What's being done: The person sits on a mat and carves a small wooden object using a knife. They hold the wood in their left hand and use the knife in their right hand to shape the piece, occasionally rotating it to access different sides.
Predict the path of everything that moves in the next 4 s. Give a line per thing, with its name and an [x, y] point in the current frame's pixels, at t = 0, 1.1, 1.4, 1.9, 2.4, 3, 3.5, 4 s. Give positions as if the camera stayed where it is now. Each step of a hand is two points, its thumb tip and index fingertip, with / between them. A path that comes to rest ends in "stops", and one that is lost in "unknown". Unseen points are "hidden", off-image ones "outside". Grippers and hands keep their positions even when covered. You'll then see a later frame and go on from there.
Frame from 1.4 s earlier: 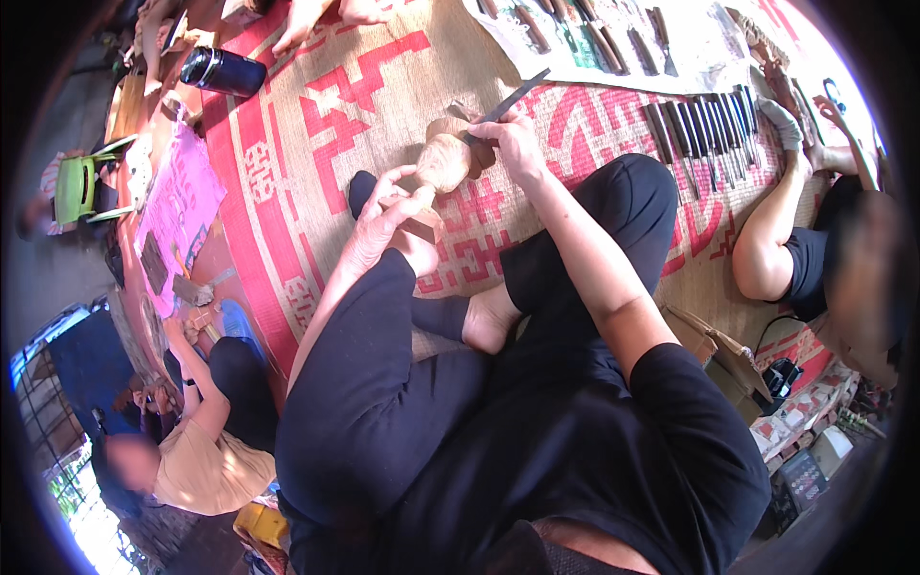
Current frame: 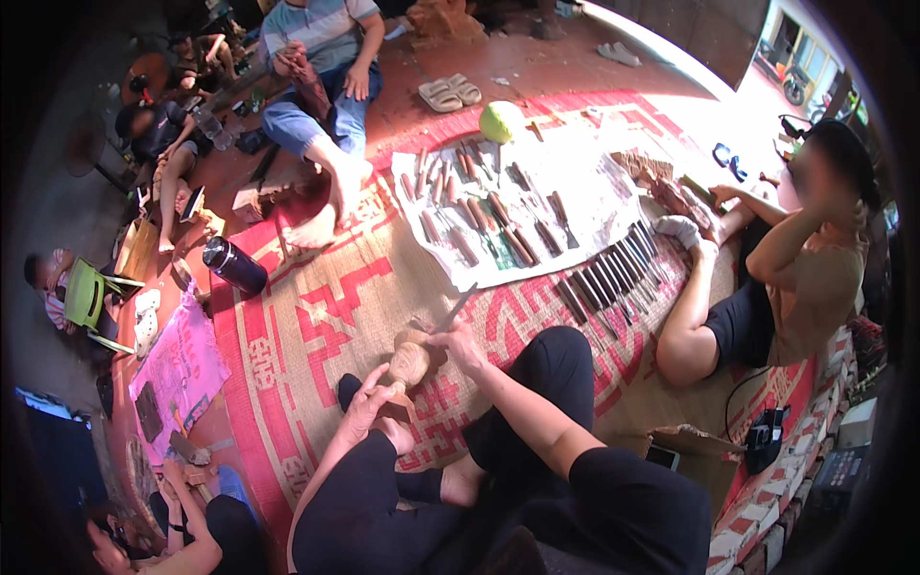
left hand: [390, 390]/[386, 368] [389, 376]/[399, 361] [386, 377]/[395, 365] [373, 377]/[391, 379] [366, 383]/[381, 380] stops

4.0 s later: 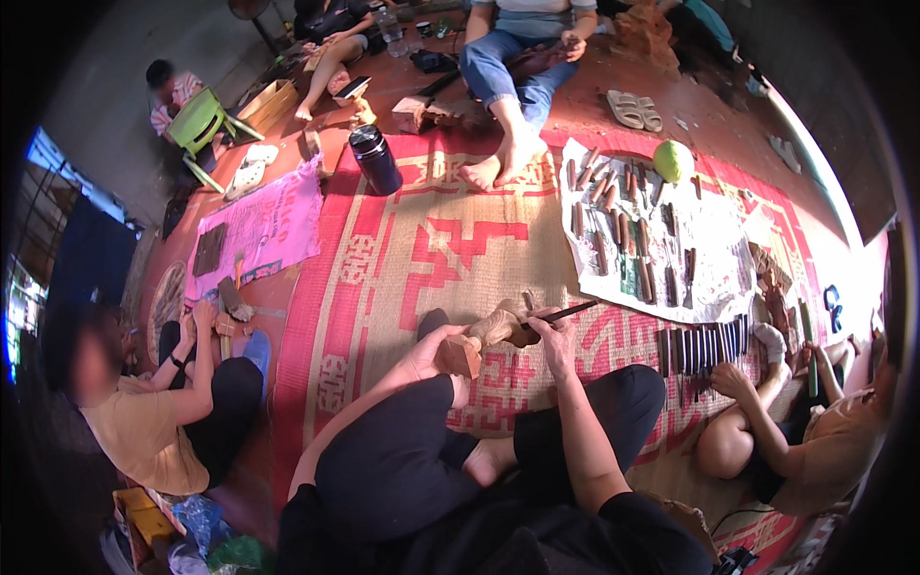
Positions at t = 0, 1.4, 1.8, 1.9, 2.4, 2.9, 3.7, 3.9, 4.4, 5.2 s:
right hand: [534, 320]/[534, 317] [533, 320]/[532, 319] [531, 326]/[531, 326] [530, 329]/[530, 330] [525, 329]/[526, 329] [524, 330]/[522, 317] [529, 322]/[531, 321] [527, 325]/[530, 323] [538, 318]/[539, 319] [552, 320]/[554, 322]

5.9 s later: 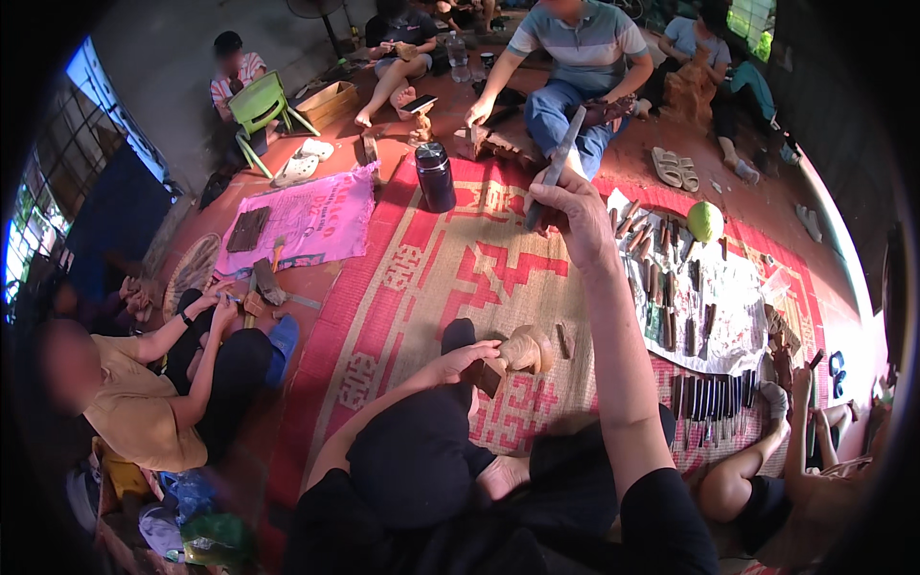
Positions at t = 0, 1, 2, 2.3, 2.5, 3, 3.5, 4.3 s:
dark metal carving knife: [556, 165] [611, 325] [606, 339] [653, 324] [750, 310] [634, 317] [606, 337] [599, 342]
right hand: [543, 192]/[541, 195] [587, 336]/[593, 334] [581, 344]/[586, 344] [629, 322]/[631, 323] [725, 300]/[726, 297] [606, 326]/[613, 323] [580, 345]/[586, 344] [579, 348]/[582, 347]

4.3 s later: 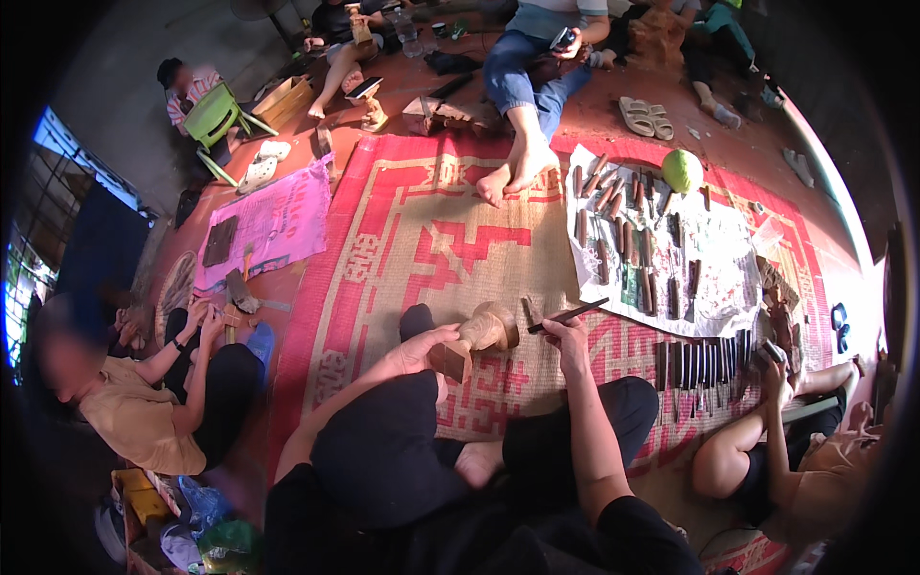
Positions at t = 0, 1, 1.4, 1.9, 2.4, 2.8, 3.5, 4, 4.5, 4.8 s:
dark metal carving knife: [569, 315] [573, 336] [575, 336] [561, 336] [556, 353] [561, 347] [539, 318] [549, 319] [538, 321] [546, 325]
right hand: [548, 322]/[551, 321] [554, 341]/[558, 340] [552, 342]/[555, 340] [540, 340]/[543, 341] [529, 358]/[533, 359] [536, 353]/[537, 349] [519, 324]/[521, 322] stops

